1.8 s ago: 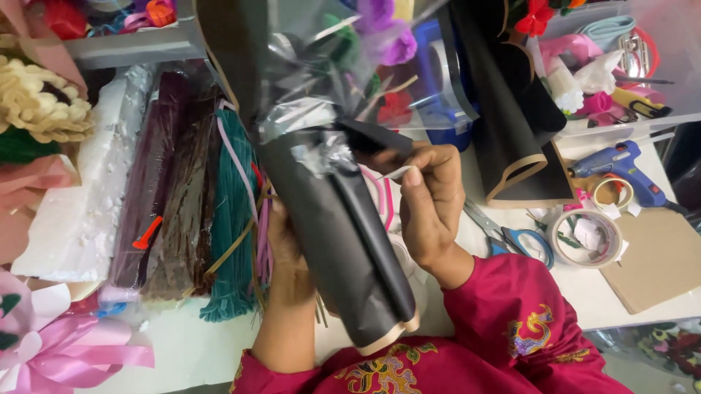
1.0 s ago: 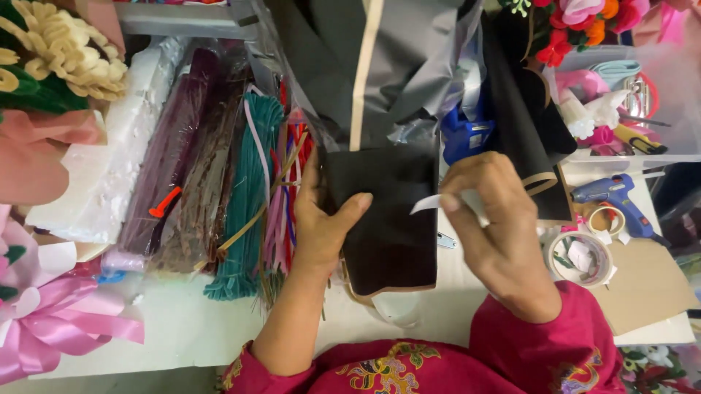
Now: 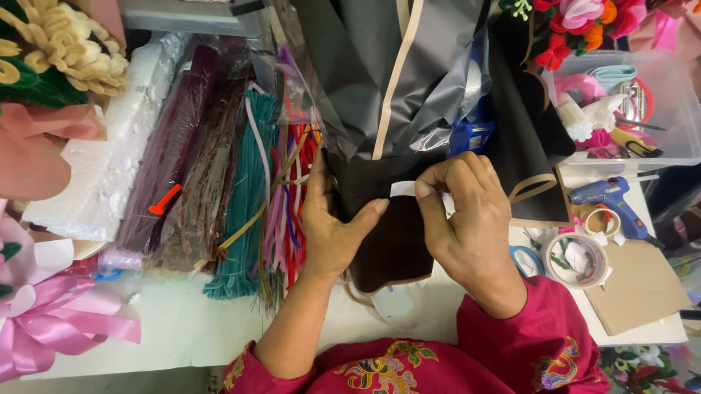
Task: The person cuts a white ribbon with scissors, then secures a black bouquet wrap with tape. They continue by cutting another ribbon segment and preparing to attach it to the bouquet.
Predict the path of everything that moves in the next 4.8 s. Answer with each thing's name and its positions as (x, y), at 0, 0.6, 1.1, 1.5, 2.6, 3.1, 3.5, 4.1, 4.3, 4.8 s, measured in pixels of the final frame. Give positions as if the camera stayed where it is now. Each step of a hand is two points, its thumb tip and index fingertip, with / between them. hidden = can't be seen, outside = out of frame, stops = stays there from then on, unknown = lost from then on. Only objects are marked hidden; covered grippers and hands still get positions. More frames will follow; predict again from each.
black paper-wrapped bouquet: (389, 126) (387, 126) (382, 126) (378, 125) (315, 160) (319, 165) (334, 177) (341, 184) stops
piece of double-sided tape: (403, 188) (400, 182) (401, 183) (397, 180) (343, 230) (343, 244) (358, 242) (370, 240) stops
roll of white ribbon: hidden hidden hidden hidden (402, 253) (397, 244) (408, 216) (410, 208) stops
left hand: (383, 200)/(329, 141) (383, 201)/(323, 145) (387, 200)/(319, 142) (381, 199)/(326, 146) (326, 246)/(270, 191) (327, 260)/(279, 207) (342, 258)/(297, 215) (362, 256)/(304, 217) (366, 259)/(305, 217) (364, 263)/(303, 219)
right hand: (428, 182)/(428, 194) (409, 178)/(420, 181) (398, 206)/(434, 155) (391, 242)/(399, 169) (446, 218)/(446, 190) (401, 234)/(409, 221) (415, 206)/(421, 192) (383, 245)/(383, 245) (376, 249)/(385, 245) (374, 250)/(387, 244)

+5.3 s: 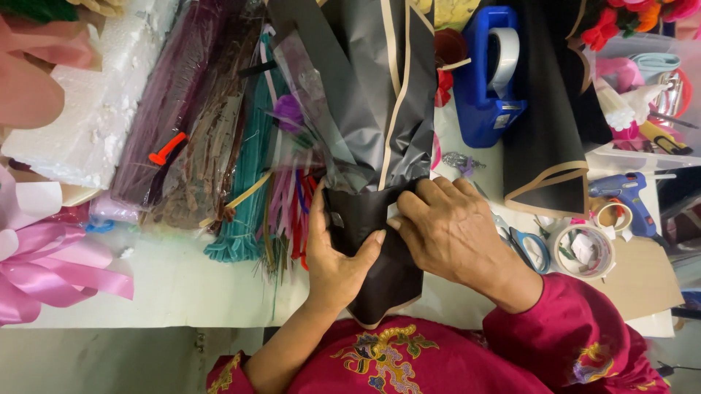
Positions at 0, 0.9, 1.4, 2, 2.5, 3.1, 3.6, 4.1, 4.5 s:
black paper-wrapped bouquet: (372, 151) (372, 149) (377, 149) (379, 150) (376, 149) (379, 148) (376, 149) (385, 151) (390, 151)
left hand: (380, 233)/(321, 179) (381, 231)/(326, 178) (387, 232)/(328, 179) (388, 235)/(332, 179) (385, 234)/(329, 180) (387, 235)/(332, 179) (384, 236)/(332, 182) (391, 238)/(334, 181) (398, 237)/(340, 179)
right hand: (392, 217)/(409, 216) (401, 216)/(414, 216) (400, 219)/(418, 220) (403, 218)/(417, 220) (405, 220)/(417, 220) (405, 220)/(417, 221) (418, 216)/(422, 219) (412, 224)/(419, 231) (420, 228)/(419, 231)

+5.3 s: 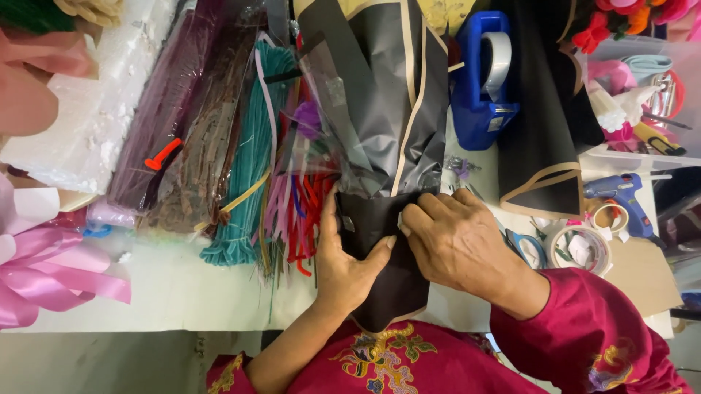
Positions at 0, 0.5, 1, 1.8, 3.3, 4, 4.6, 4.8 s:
black paper-wrapped bouquet: (383, 153) (381, 155) (380, 154) (371, 142) (346, 143) (340, 144) stops
left hand: (392, 240)/(334, 183) (390, 243)/(335, 184) (385, 241)/(330, 184) (381, 237)/(306, 175) (381, 237)/(298, 182) (387, 247)/(310, 199) stops
right hand: (413, 223)/(416, 230) (408, 220)/(417, 229) (400, 227)/(416, 233) (400, 218)/(414, 223) (419, 213)/(442, 155) (407, 229)/(420, 237) (408, 226)/(424, 242) (406, 229)/(419, 242)

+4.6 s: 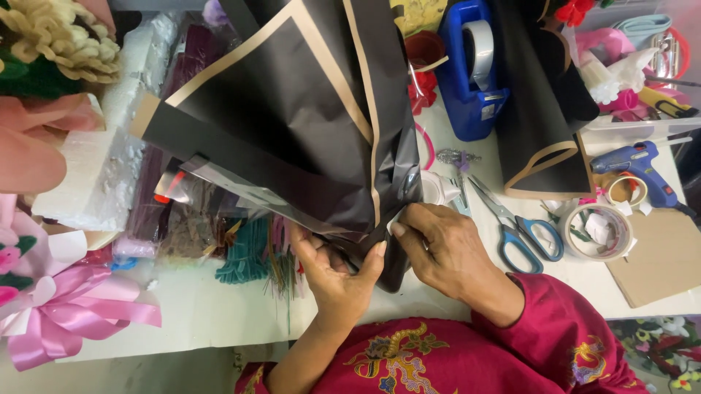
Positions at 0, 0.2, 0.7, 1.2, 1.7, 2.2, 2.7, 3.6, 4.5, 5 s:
right hand: (398, 226)/(416, 240) (396, 229)/(411, 240) (395, 226)/(416, 244) (393, 227)/(420, 245) (392, 227)/(417, 245) (394, 227)/(418, 244) (412, 232)/(416, 242) (393, 228)/(416, 246) (393, 221)/(401, 236) (386, 219)/(402, 237)

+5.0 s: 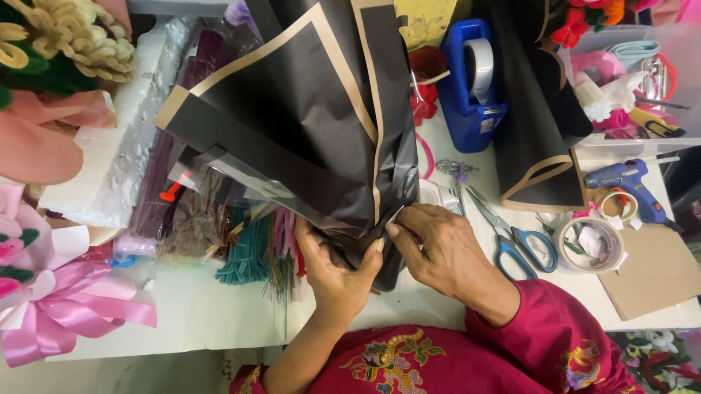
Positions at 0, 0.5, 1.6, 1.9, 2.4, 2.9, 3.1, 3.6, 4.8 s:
black paper-wrapped bouquet: (331, 151) (332, 152) (333, 146) (313, 139) (311, 133) (324, 137) (297, 144) (245, 172) (239, 180)
piece of double-sided tape: (394, 216) (394, 218) (398, 224) (395, 219) (384, 222) (372, 225) (356, 236) (313, 267) (303, 268)
cut length of white ribbon: hidden hidden hidden hidden hidden (459, 231) (459, 231) (459, 231) (507, 95)
left hand: (389, 242)/(315, 203) (389, 241)/(316, 203) (382, 245)/(314, 204) (374, 243)/(304, 209) (381, 248)/(322, 217) (350, 239)/(301, 198) (333, 249)/(287, 198) (289, 284)/(238, 229) (277, 284)/(227, 229)
right hand: (390, 223)/(404, 242) (395, 226)/(403, 240) (423, 230)/(419, 236) (425, 231)/(415, 237) (426, 234)/(424, 240) (678, 209)/(678, 210) (656, 198)/(656, 205) (606, 207)/(612, 197) (587, 46)/(586, 58)

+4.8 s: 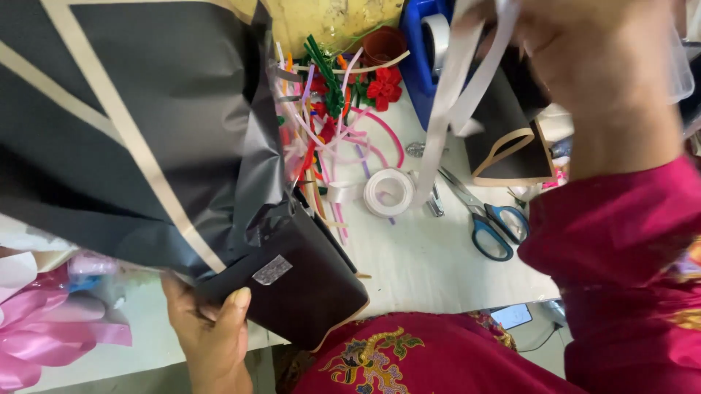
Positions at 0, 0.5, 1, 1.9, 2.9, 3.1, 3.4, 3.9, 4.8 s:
black paper-wrapped bouquet: (192, 186) (245, 163) (256, 160) (305, 144) (232, 143) (227, 145) (201, 163) (183, 165) (176, 157)
piece of double-sided tape: (272, 269) (310, 228) (311, 222) (341, 213) (282, 247) (279, 249) (260, 268) (247, 267) (247, 265)
cut length of white ribbon: (460, 71) (470, 65) (432, 63) (393, 129) (393, 129) (393, 129) (393, 129) (410, 100) (470, 29)
roll of white ribbon: (388, 193) (388, 193) (388, 193) (447, 150) (432, 175) (432, 176) (432, 174) (454, 172) (454, 172)
left hand: (243, 289)/(186, 238) (282, 245)/(230, 200) (285, 239)/(232, 198) (322, 223)/(270, 183) (252, 258)/(209, 191) (245, 260)/(206, 189) (225, 280)/(190, 208) (210, 282)/(177, 211) (209, 279)/(174, 203)
right hand: (537, 13)/(537, 25) outside (462, 1)/(474, 5) (438, 180)/(439, 111) (427, 194)/(430, 147) (430, 196)/(436, 148) (422, 181)/(421, 148) (441, 92)/(417, 77) (517, 36)/(526, 4)

